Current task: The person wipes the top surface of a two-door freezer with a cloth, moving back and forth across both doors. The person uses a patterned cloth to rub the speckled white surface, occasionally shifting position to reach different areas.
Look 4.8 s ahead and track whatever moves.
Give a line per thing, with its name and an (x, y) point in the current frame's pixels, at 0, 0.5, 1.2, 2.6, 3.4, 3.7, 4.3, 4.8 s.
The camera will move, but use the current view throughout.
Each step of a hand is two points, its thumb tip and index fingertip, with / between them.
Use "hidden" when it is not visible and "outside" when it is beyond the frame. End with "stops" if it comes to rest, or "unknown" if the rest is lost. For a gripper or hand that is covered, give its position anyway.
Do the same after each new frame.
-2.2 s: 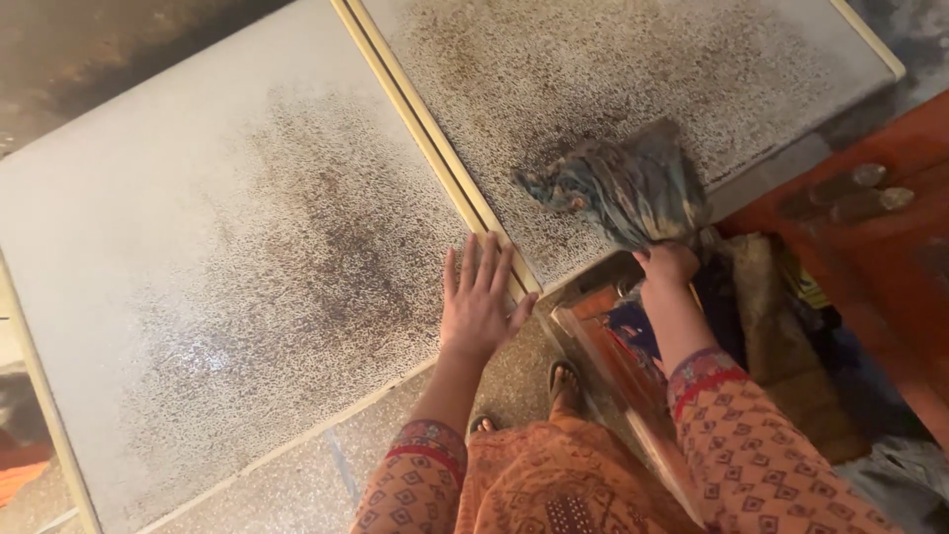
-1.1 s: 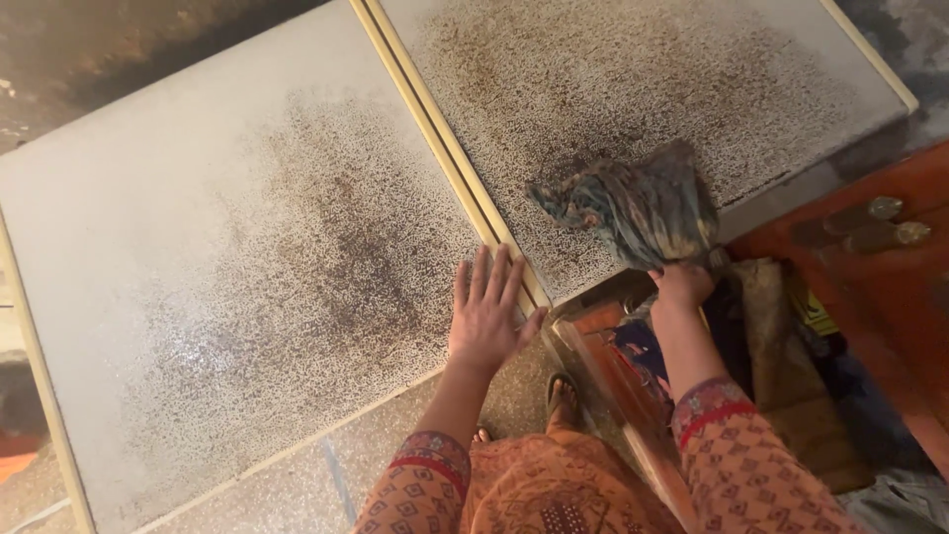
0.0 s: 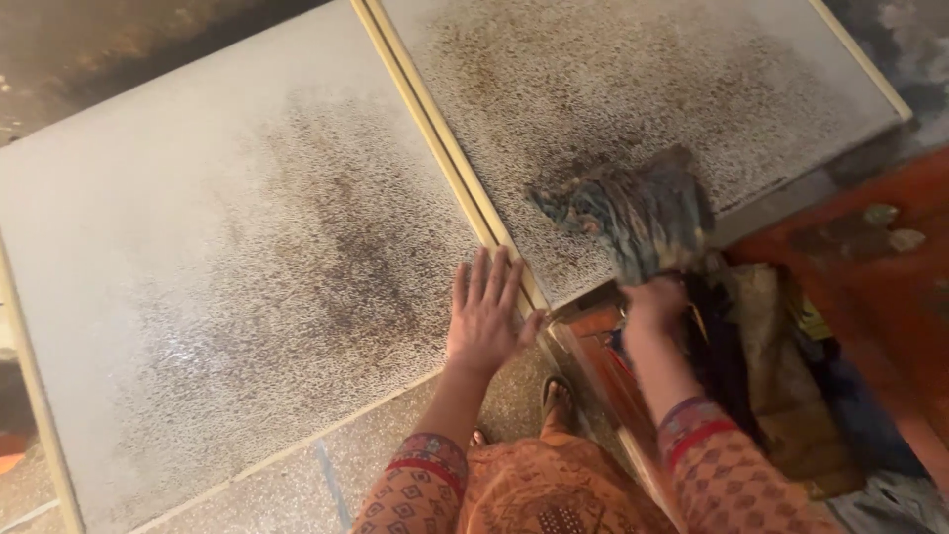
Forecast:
grey-green patterned cloth: (641, 214) (642, 220) (655, 202) (586, 196) (576, 216) (676, 156) (624, 205) (626, 205)
right hand: (640, 283)/(645, 279) (642, 281)/(641, 277) (704, 189)/(712, 186) (612, 231)/(600, 191) (604, 257)/(595, 224) (678, 188)/(690, 158) (657, 264)/(646, 232) (629, 290)/(599, 243)

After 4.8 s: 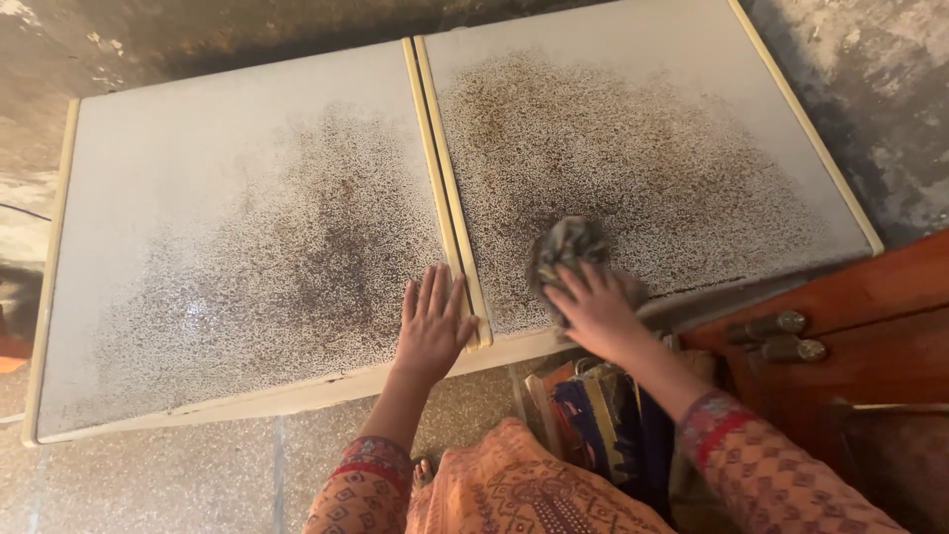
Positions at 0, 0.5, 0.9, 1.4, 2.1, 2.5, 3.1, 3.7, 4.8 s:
grey-green patterned cloth: (575, 260) (555, 270) (580, 270) (581, 270) (583, 270) (583, 272) (585, 274) (497, 293) (449, 295)
left hand: (478, 316)/(460, 272) (483, 336)/(458, 279) (484, 353)/(457, 284) (486, 352)/(458, 283) (484, 352)/(458, 283) (486, 350)/(458, 284) (487, 352)/(458, 283) (476, 353)/(454, 280) (293, 320)/(254, 296)
right hand: (562, 336)/(544, 287) (584, 321)/(550, 285) (602, 328)/(587, 284) (608, 303)/(589, 276) (608, 306)/(592, 281) (606, 307)/(592, 282) (601, 309)/(590, 283) (492, 341)/(468, 311) (446, 344)/(420, 315)

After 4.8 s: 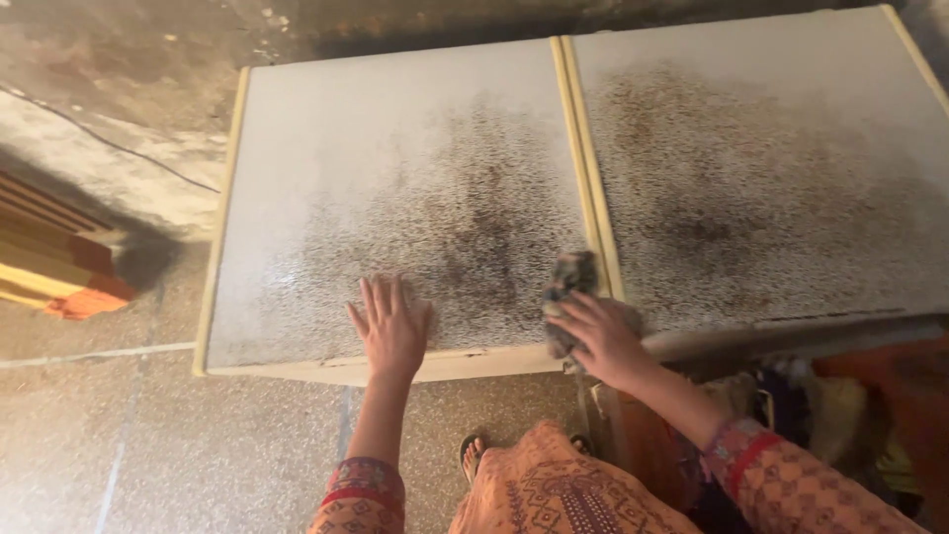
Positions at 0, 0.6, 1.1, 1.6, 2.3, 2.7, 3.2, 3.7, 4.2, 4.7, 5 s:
grey-green patterned cloth: (578, 300) (455, 291) (506, 296) (468, 298) (466, 290) (467, 294) (467, 293) (468, 296) (467, 301) (504, 218) (517, 291)
left hand: (428, 301)/(394, 274) (402, 302)/(391, 274) (418, 307)/(391, 277) (427, 303)/(400, 279) (415, 325)/(394, 291) (415, 326)/(392, 288) (418, 325)/(393, 288) (417, 327)/(394, 291) (419, 328)/(395, 291) (423, 331)/(394, 295) (432, 345)/(386, 288)
right hand: (568, 348)/(547, 316) (468, 345)/(441, 304) (500, 353)/(490, 315) (455, 351)/(445, 318) (458, 336)/(443, 316) (467, 335)/(446, 320) (477, 343)/(453, 325) (486, 343)/(454, 329) (446, 329)/(444, 315) (492, 198)/(499, 165) (520, 324)/(507, 280)

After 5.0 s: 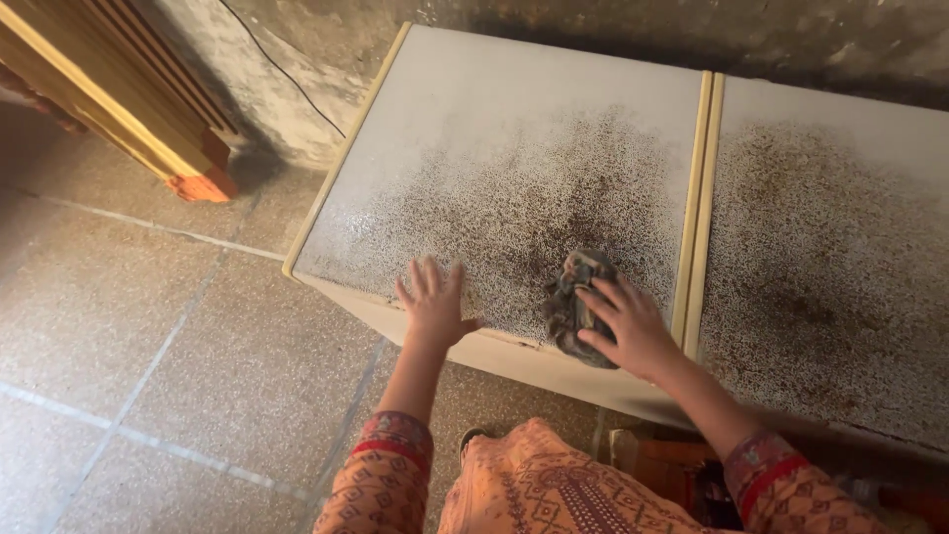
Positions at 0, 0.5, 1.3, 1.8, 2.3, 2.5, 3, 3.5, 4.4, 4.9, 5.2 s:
grey-green patterned cloth: (584, 304) (549, 253) (560, 308) (539, 295) (609, 287) (598, 228) (592, 297) (595, 245) (607, 240) (601, 267) (594, 191)
left hand: (483, 328)/(457, 259) (504, 330)/(455, 257) (507, 330)/(457, 255) (511, 270)/(463, 248) (530, 277)/(502, 241) (531, 276)/(504, 240) (533, 278)/(504, 242) (532, 277)/(504, 239) (538, 280)/(509, 240) (509, 250)/(459, 203) (512, 252)/(459, 205)
right hand: (577, 337)/(577, 290) (521, 272)/(519, 239) (536, 355)/(537, 322) (520, 334)/(521, 303) (586, 318)/(584, 281) (567, 250)/(569, 216) (562, 329)/(563, 289) (566, 271)/(572, 244) (576, 263)/(583, 235) (577, 300)/(579, 266) (572, 216)/(573, 188)

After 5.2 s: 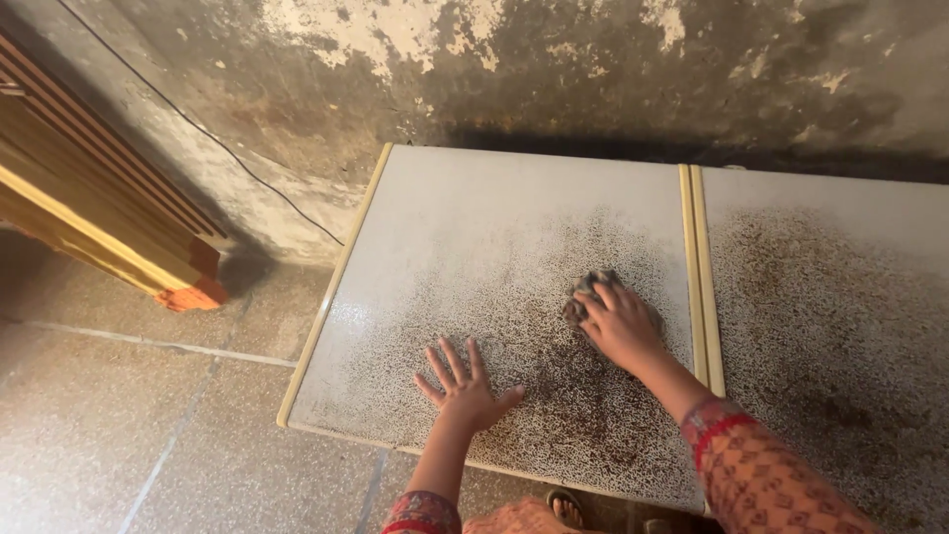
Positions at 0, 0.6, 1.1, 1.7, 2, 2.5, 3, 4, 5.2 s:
grey-green patterned cloth: (599, 300) (620, 380) (579, 303) (559, 369) (574, 358) (580, 333) (576, 337) (551, 331) (549, 354)
left hand: (529, 388)/(468, 337) (527, 389)/(465, 337) (524, 383)/(468, 340) (529, 362)/(502, 332) (597, 420)/(583, 357) (600, 362)/(589, 332) (600, 378)/(582, 346) (567, 376)/(551, 339) (569, 394)/(568, 349)
right hand: (581, 326)/(578, 297) (593, 422)/(591, 379) (553, 330)/(553, 310) (590, 352)/(584, 334) (627, 342)/(627, 319) (631, 362)/(637, 328) (633, 358)/(638, 324) (629, 357)/(636, 324) (620, 362)/(634, 327)

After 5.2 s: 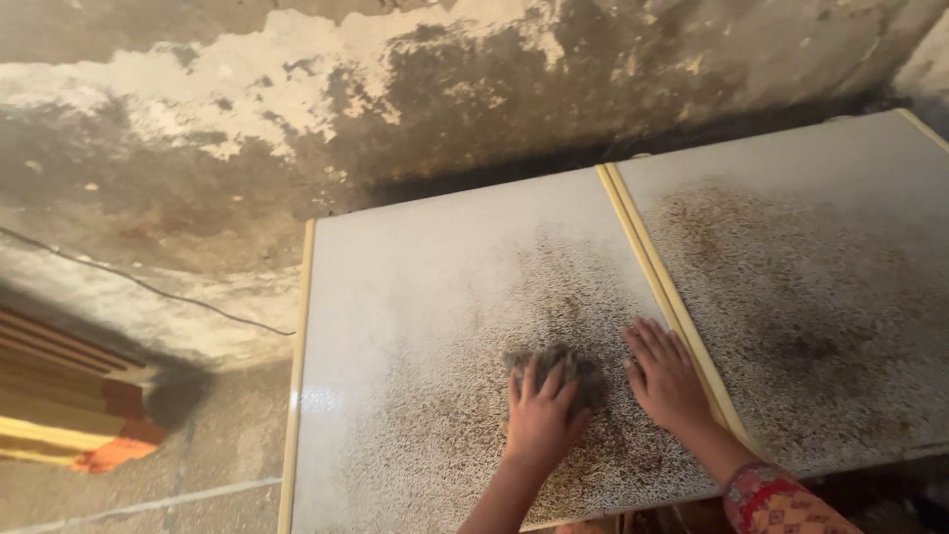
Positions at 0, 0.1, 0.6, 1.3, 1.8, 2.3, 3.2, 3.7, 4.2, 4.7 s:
grey-green patterned cloth: (558, 377) (522, 374) (521, 304) (460, 298) (584, 337) (499, 281) (490, 313) (562, 358) (558, 298) (501, 325)
left hand: (590, 410)/(574, 366) (554, 404)/(538, 361) (559, 314)/(541, 281) (489, 304)/(472, 284) (615, 373)/(609, 337) (531, 292)/(510, 266) (518, 323)/(500, 296) (587, 390)/(579, 352) (577, 325)/(577, 290) (518, 343)/(515, 316)
right hand: (624, 362)/(626, 325) (624, 361)/(625, 324) (625, 359)/(629, 321) (628, 360)/(631, 324) (626, 362)/(633, 324) (628, 360)/(634, 323) (635, 357)/(635, 324) (634, 355)/(633, 326) (636, 353)/(641, 325) (640, 354)/(645, 331)

